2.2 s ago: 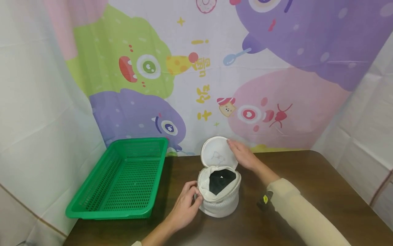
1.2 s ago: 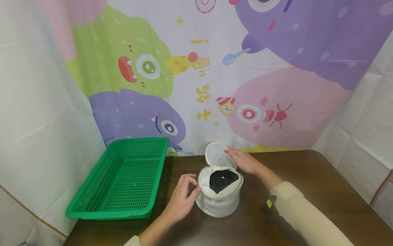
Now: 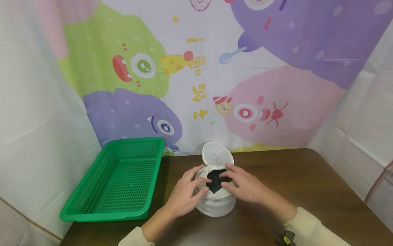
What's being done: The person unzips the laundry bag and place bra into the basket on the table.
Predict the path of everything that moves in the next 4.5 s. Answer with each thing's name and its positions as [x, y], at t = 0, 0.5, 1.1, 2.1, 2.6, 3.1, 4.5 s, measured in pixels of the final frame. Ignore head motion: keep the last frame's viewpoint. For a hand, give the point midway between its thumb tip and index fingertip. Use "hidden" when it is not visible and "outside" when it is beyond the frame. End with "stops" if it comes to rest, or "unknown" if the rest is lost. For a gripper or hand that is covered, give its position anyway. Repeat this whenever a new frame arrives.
left hand: [207, 182] [204, 186] [199, 188] [210, 177] stops
right hand: [218, 177] [221, 182] [225, 179] [226, 173] [228, 175] [228, 176] [228, 178]

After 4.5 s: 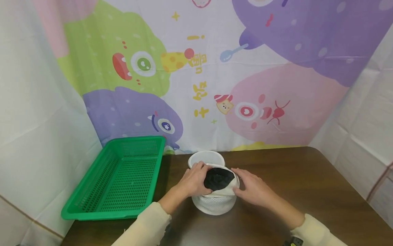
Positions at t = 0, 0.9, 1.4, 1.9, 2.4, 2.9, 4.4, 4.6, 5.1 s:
left hand: [209, 177] [209, 179] [207, 175] [201, 172] [209, 173] [212, 175] [207, 172] [208, 174] [208, 176]

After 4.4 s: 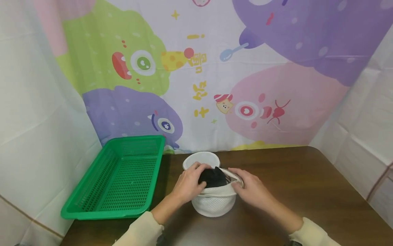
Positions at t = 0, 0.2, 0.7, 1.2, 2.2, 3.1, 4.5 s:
black bra: [213, 178] [214, 179] [216, 181] [217, 182] [213, 180] [209, 176] [204, 164]
left hand: [207, 172] [208, 174] [208, 175] [208, 177] [205, 175] [199, 168] [193, 155]
right hand: [227, 173] [225, 176] [223, 178] [222, 181] [223, 184] stops

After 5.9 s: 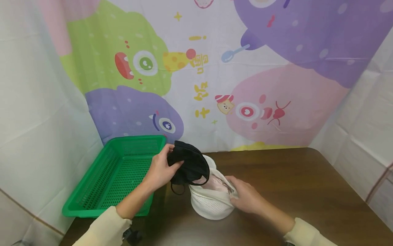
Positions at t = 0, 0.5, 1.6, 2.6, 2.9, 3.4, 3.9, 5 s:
black bra: [189, 163] [180, 162] [159, 153] [147, 145] [145, 143] [142, 142] [139, 143] [144, 147]
left hand: [179, 153] [170, 152] [151, 146] [140, 142] [138, 139] [135, 139] [132, 141] [135, 144]

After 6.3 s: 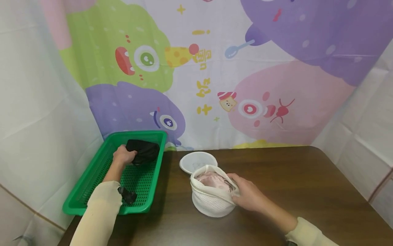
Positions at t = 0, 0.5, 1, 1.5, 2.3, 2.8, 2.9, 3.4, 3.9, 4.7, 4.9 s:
black bra: [142, 152] [146, 153] [145, 156] [143, 158] stops
left hand: [132, 147] [136, 147] [137, 149] [137, 148] [134, 141] [142, 140] [143, 140] [151, 140] [158, 143] [174, 149] [180, 151]

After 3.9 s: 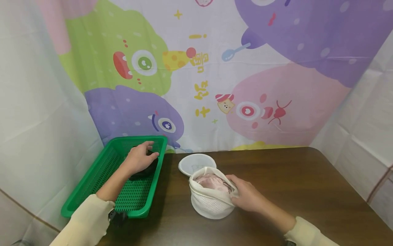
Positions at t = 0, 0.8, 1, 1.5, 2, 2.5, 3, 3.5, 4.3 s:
left hand: [157, 146] [173, 152] [178, 153] [187, 156] [196, 159] [203, 171] [207, 175] [205, 179] [206, 181]

